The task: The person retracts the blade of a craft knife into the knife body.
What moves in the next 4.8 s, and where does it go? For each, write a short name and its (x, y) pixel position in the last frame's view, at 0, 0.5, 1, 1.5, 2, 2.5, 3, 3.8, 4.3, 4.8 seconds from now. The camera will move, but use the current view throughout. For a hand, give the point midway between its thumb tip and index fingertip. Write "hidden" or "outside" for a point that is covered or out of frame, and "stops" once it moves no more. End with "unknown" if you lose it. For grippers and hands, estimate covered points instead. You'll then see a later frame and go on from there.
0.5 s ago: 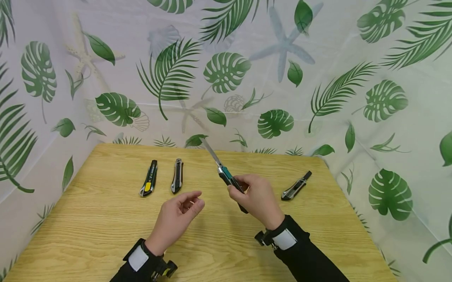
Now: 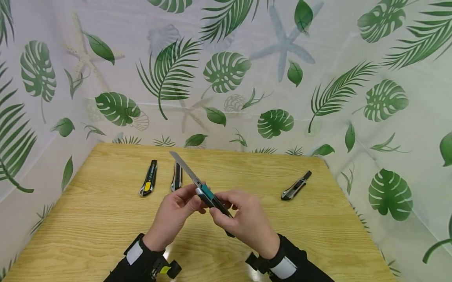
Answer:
teal and black craft knife: (210, 201) (209, 204) (210, 211) (210, 215) (209, 219) (211, 220) (210, 221) (210, 221) (209, 222) (205, 222)
right hand: (220, 198) (218, 201) (218, 202) (215, 202) (214, 205) (217, 208) (216, 211) (214, 210) (211, 209) (207, 211)

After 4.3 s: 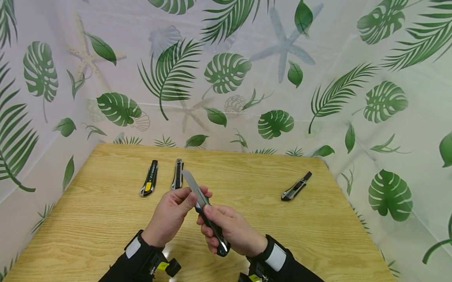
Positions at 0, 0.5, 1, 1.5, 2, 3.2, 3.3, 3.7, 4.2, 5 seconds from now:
teal and black craft knife: (210, 222) (206, 222) (204, 222) (204, 222) (205, 217) (203, 212) (202, 210) (199, 194) (204, 179) (204, 179)
left hand: (211, 187) (208, 184) (207, 184) (206, 184) (207, 184) (215, 202) (214, 200) (211, 186) (214, 175) (215, 173)
right hand: (212, 209) (208, 211) (205, 215) (206, 216) (206, 204) (210, 195) (210, 195) (218, 197) (221, 200) (221, 206)

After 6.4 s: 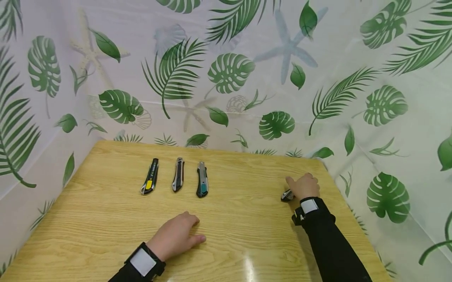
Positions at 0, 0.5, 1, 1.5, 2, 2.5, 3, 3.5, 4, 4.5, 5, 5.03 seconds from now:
silver and black craft knife: (292, 191) (295, 188) (296, 187) (284, 178) (243, 196) (219, 217) (216, 219) (216, 220) (211, 216) stops
left hand: (211, 223) (211, 223) (211, 223) (211, 222) (222, 196) (218, 191) (216, 190) (217, 192) (213, 191) stops
right hand: (298, 174) (297, 180) (296, 185) (282, 169) (240, 189) (219, 214) (217, 199) (217, 210) (212, 210) (217, 212) stops

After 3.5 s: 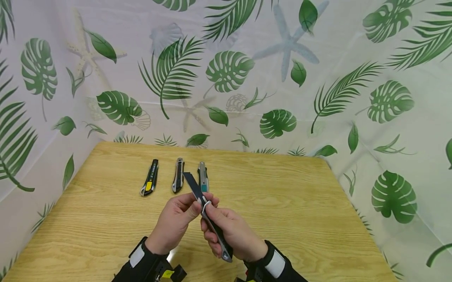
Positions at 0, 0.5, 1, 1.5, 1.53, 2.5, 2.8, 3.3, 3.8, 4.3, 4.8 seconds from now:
silver and black craft knife: (213, 223) (208, 219) (208, 217) (209, 218) (209, 218) (203, 222) (203, 222) (203, 214) (208, 212) (234, 185) (236, 180)
left hand: (216, 193) (211, 193) (211, 192) (211, 191) (211, 191) (204, 185) (203, 186) (203, 185) (208, 187) (205, 195) (209, 202)
right hand: (215, 212) (211, 212) (216, 214) (215, 216) (215, 216) (210, 216) (208, 216) (207, 209) (212, 208) (236, 183) (242, 180)

